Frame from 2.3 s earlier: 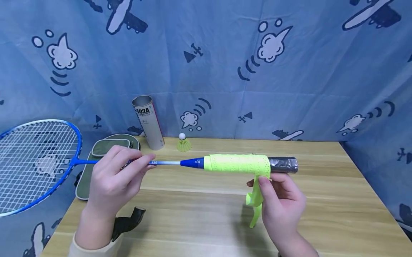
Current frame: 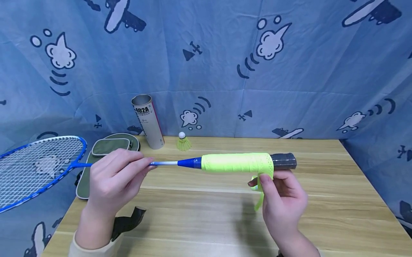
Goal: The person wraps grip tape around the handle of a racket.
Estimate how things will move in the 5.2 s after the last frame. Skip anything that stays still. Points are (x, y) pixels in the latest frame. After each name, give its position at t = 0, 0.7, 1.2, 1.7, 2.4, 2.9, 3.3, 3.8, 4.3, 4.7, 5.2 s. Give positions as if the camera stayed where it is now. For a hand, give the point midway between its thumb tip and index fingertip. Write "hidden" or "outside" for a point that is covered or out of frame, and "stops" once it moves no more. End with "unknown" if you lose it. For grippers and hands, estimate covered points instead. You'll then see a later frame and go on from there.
neon yellow grip tape: (239, 163) (238, 164) (237, 160) (237, 160) (237, 161) (235, 163) (234, 162) (233, 158) stops

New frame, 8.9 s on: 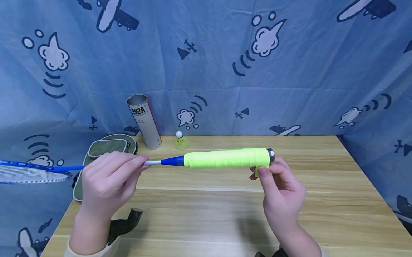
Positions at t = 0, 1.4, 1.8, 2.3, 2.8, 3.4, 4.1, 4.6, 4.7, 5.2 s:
blue badminton racket: (138, 163) (138, 170) (137, 168) (138, 168) (139, 170) (141, 173) (150, 180) (150, 181) (151, 181) (154, 181)
neon yellow grip tape: (227, 158) (225, 159) (225, 159) (227, 159) (229, 159) (230, 166) (238, 184) (238, 183) (239, 186) (241, 187)
left hand: (154, 161) (158, 168) (157, 167) (158, 167) (159, 170) (163, 173) (171, 180) (171, 181) (170, 181) (174, 181)
right hand: (264, 169) (263, 170) (265, 169) (268, 168) (269, 168) (276, 153) (263, 162) (254, 171) (255, 167) (279, 153)

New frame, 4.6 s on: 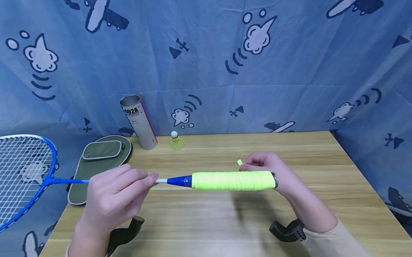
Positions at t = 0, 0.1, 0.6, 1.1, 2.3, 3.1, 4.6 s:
right hand: (248, 168) (250, 165) (272, 150) (278, 177) (277, 192) (208, 179) unknown

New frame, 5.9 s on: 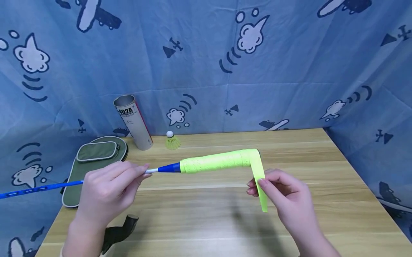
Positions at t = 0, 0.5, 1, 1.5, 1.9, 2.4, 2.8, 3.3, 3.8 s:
blue badminton racket: (136, 173) (139, 180) (138, 179) (141, 174) (141, 178) (144, 178) (143, 180) stops
neon yellow grip tape: (222, 161) (225, 170) (225, 170) (225, 166) (226, 170) (228, 171) stops
left hand: (156, 173) (160, 180) (160, 180) (162, 171) (164, 174) (166, 177) (166, 178) (166, 180) (166, 184)
right hand: (262, 183) (262, 181) (263, 180) (263, 178) (265, 177) (271, 175) (272, 175) (270, 172) (270, 172)

